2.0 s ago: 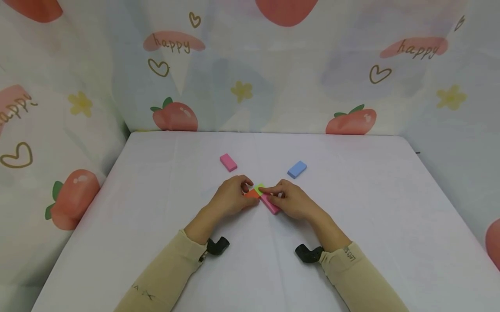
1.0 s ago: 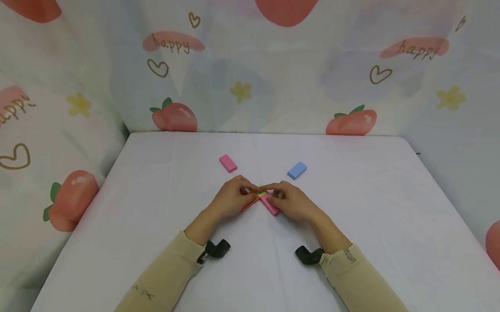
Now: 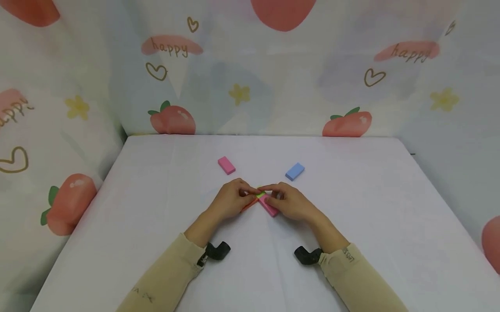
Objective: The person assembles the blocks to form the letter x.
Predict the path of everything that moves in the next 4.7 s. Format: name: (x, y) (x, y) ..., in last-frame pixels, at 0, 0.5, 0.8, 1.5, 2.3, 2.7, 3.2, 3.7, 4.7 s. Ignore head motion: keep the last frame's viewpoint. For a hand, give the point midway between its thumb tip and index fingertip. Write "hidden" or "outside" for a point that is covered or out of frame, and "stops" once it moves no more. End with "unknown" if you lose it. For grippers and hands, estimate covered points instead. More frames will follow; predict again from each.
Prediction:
right hand: (271, 195) (273, 193) (276, 190) (282, 177) (292, 171) (297, 167) (302, 167) stops

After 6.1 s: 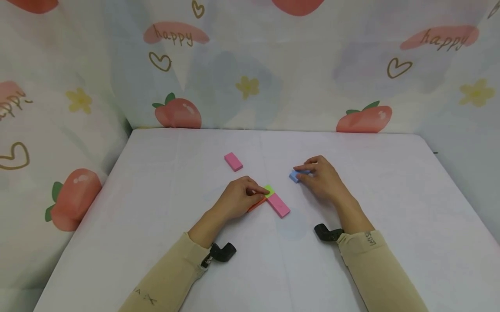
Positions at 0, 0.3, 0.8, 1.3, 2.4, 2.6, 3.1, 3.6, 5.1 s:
blue rectangular block: (298, 174) (297, 175) (296, 176) (293, 177) (287, 179) (285, 180) (284, 181) stops
right hand: (306, 172) (305, 173) (304, 173) (301, 174) (294, 178) (293, 178) (291, 179) (290, 179) (288, 182)

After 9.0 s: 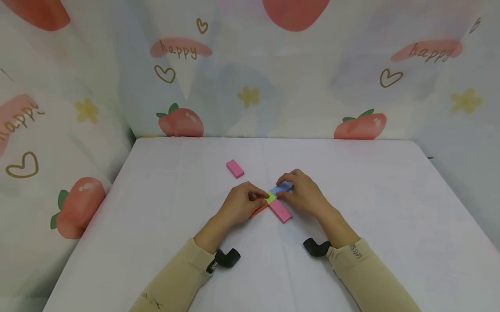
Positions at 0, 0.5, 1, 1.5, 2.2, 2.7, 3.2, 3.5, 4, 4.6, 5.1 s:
left hand: (276, 199) (276, 199) (276, 199) (276, 200) (275, 200) (274, 196) (267, 188) (257, 179) (251, 172) (246, 168) (247, 168)
right hand: (286, 191) (287, 191) (285, 192) (285, 202) stops

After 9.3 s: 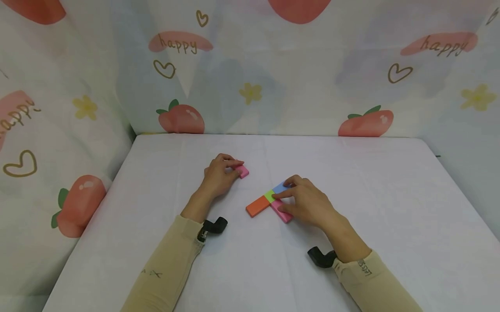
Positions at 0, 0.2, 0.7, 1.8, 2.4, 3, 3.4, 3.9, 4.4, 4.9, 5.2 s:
pink rectangular block: (241, 169) (241, 169) (242, 170) (243, 171) (244, 172) (245, 173) (246, 173) stops
left hand: (251, 167) (251, 167) (252, 168) (253, 169) (255, 170) (255, 171) (256, 172) (257, 172) stops

